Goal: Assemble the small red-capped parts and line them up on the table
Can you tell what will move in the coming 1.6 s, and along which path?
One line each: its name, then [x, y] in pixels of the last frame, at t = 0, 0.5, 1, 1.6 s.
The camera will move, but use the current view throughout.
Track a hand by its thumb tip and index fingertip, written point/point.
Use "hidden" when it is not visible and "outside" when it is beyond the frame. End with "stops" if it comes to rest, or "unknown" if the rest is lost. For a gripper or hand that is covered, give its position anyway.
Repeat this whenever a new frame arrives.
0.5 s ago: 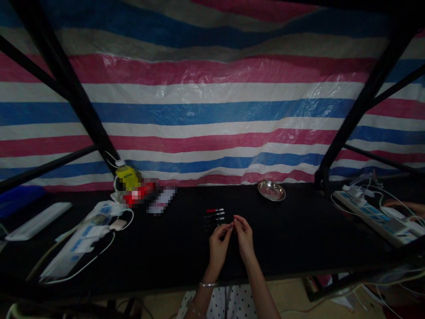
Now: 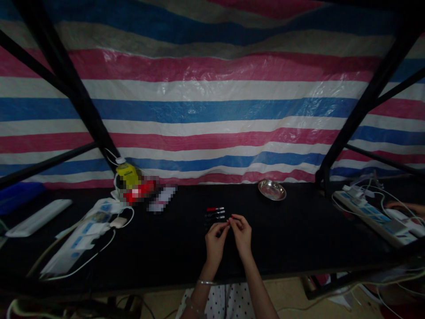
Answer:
red marker pen: [215, 209] [216, 209] [215, 206] [212, 200]
small red pen part: [229, 221] [231, 210] hidden hidden
left hand: [228, 226]/[229, 225] [215, 214]/[212, 209] [208, 210]/[206, 205] [207, 204]/[207, 203]
right hand: [230, 219]/[232, 217] [231, 208]/[234, 208] [225, 202]/[228, 203] [217, 196]/[217, 191]

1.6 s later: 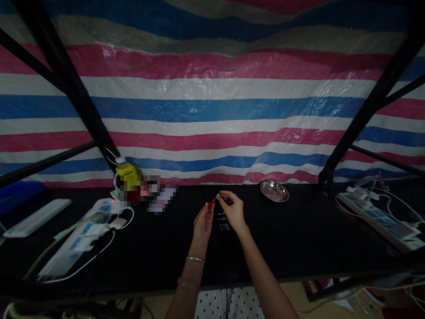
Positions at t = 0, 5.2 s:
red marker pen: [214, 201] [217, 210]
right hand: [219, 197]/[219, 193] [235, 212]/[233, 209]

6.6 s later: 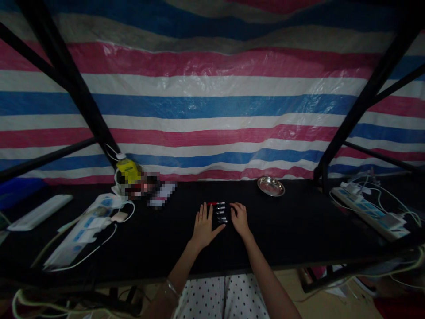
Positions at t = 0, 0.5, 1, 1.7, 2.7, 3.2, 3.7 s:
black marker pen: [220, 222] [220, 214] [222, 211] [222, 213] stops
black marker pen: [218, 218] [220, 212] stops
left hand: [223, 224]/[212, 206] [223, 216]/[215, 202] [226, 213]/[218, 201] [220, 210]/[219, 201] [220, 211]/[222, 206] [220, 211]/[221, 205] [219, 211]/[221, 208]

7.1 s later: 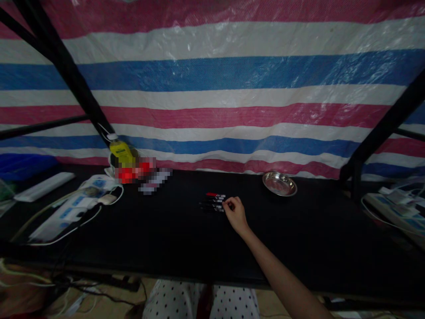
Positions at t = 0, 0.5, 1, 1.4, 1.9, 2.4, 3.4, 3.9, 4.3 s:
black marker pen: [213, 210] [212, 211] [213, 211] [215, 199] [216, 205] [213, 203] [213, 208] [212, 212] [210, 215]
right hand: [224, 203]/[224, 206] [215, 217]/[217, 213] [220, 214]/[219, 210] [222, 203]/[222, 203] [223, 204]/[223, 204] [224, 204]/[222, 202] [237, 196]/[237, 196] [238, 200]/[235, 196] [236, 201]/[234, 195]

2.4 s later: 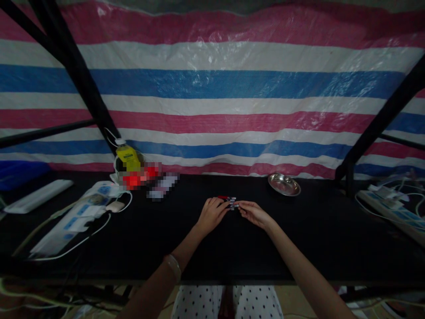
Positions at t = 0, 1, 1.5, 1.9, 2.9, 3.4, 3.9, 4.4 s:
black marker pen: [229, 205] [229, 209] [229, 213] stops
black marker pen: [227, 208] [227, 208] [227, 208] [227, 208] [230, 205] [242, 196] [231, 204] [231, 203]
left hand: [227, 209]/[231, 203] [227, 213]/[231, 211] [228, 217]/[230, 214] [228, 214]/[229, 214] [223, 204]/[224, 196] [218, 200]/[217, 190] [228, 209]/[229, 198] [225, 207]/[230, 202]
right hand: [239, 205]/[236, 204] [249, 197]/[247, 197] [248, 202]/[245, 198] [247, 203]/[245, 197] [236, 207]/[234, 205] [245, 199]/[245, 198] [239, 206]/[237, 203] [241, 206]/[238, 203]

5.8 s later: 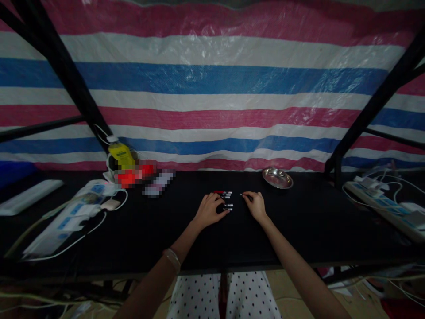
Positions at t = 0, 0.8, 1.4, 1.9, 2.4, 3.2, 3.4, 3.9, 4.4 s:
left hand: [229, 211]/[226, 205] [229, 212]/[224, 205] [220, 200]/[218, 196] [221, 213]/[219, 202] stops
right hand: [244, 196]/[242, 195] [243, 196]/[242, 194] [249, 202]/[246, 198] [253, 222]/[248, 218] [253, 222]/[248, 217] [252, 221]/[248, 218] [252, 222]/[248, 218] [249, 222]/[245, 218] [238, 205]/[235, 201]

